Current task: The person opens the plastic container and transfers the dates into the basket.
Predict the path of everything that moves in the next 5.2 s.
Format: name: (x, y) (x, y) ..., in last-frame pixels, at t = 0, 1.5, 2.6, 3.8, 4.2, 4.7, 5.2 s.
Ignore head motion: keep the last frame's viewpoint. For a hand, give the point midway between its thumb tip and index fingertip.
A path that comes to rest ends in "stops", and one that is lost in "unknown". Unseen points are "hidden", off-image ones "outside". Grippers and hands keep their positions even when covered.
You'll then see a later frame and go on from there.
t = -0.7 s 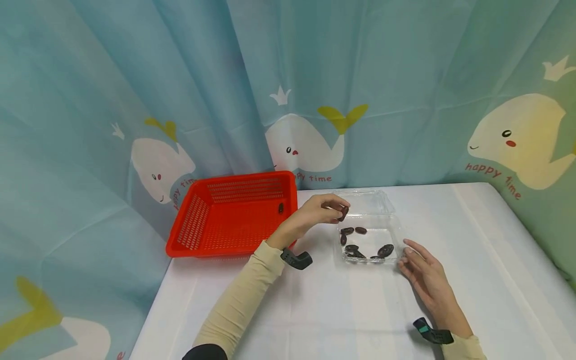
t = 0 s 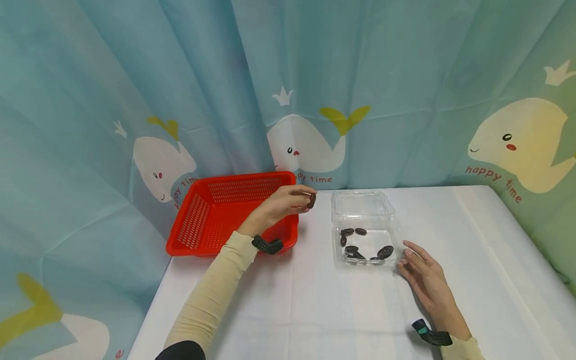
small dark brown date: (311, 200) (337, 212) (337, 212) (339, 211) (338, 211) (337, 210) (336, 203)
left hand: (313, 198) (313, 201) (335, 208) (335, 209) (338, 213) (337, 211) (337, 205)

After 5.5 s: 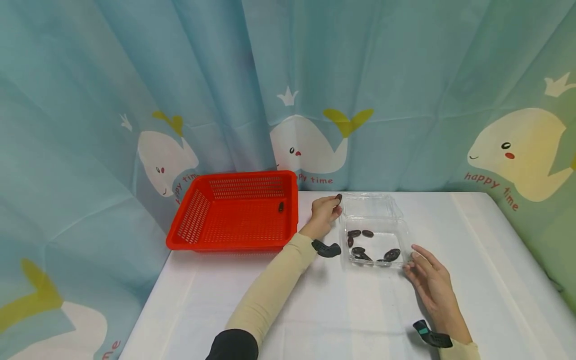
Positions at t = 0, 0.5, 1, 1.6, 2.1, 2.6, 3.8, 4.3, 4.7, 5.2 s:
small dark brown date: (338, 198) (328, 181) (298, 171) (275, 183) (268, 196) (268, 204) stops
left hand: (341, 199) (329, 181) (298, 171) (273, 182) (267, 194) (266, 200) (260, 201) (257, 195) (266, 199) (290, 211)

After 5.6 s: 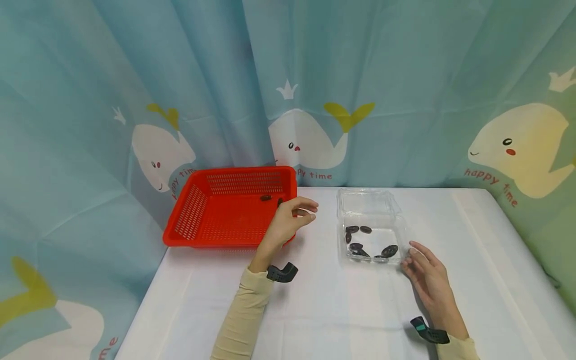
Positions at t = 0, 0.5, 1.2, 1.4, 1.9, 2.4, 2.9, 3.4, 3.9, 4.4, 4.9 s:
large dark brown date: (389, 251) (389, 251) (389, 251) (389, 251) (391, 249) (393, 251) (394, 253) (396, 253) (395, 252) (391, 241) (381, 238)
left hand: (316, 211) (360, 224) (393, 237) (396, 241) (397, 249) (394, 250) (393, 252) (395, 254) (395, 252) (394, 243) (385, 237)

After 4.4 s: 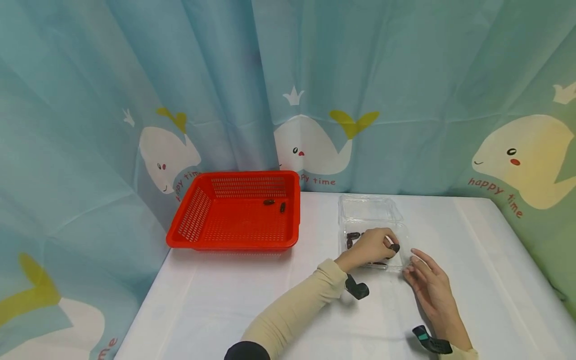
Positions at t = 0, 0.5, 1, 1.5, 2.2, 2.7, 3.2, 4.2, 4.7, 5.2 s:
large dark brown date: (394, 248) (384, 244) (364, 225) (330, 200) (283, 191) (260, 195) (253, 203) (254, 208) stops
left hand: (397, 250) (388, 243) (367, 226) (333, 198) (281, 187) (255, 191) (251, 199) (247, 204) (248, 206) (250, 201)

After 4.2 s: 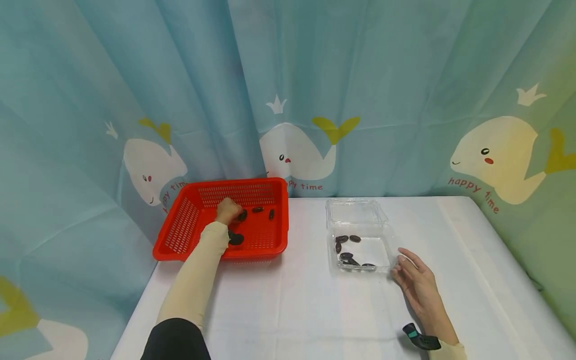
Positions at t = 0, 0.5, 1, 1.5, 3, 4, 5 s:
left hand: (236, 211) (236, 214) (239, 208) (249, 202) (329, 235) (359, 241) (367, 250)

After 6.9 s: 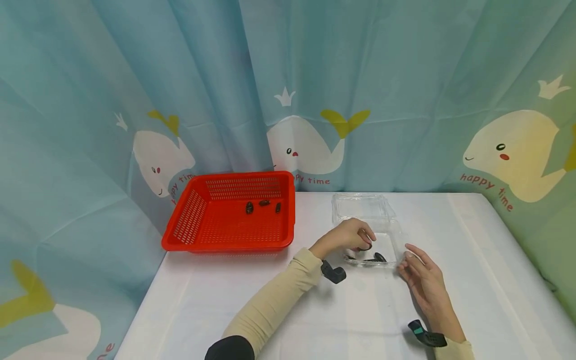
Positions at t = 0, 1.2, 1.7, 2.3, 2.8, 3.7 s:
dark brown date: (366, 245) (348, 225) (319, 204) (282, 190) (266, 194) (275, 217)
left hand: (372, 245) (350, 226) (321, 204) (281, 189) (264, 189) (276, 212)

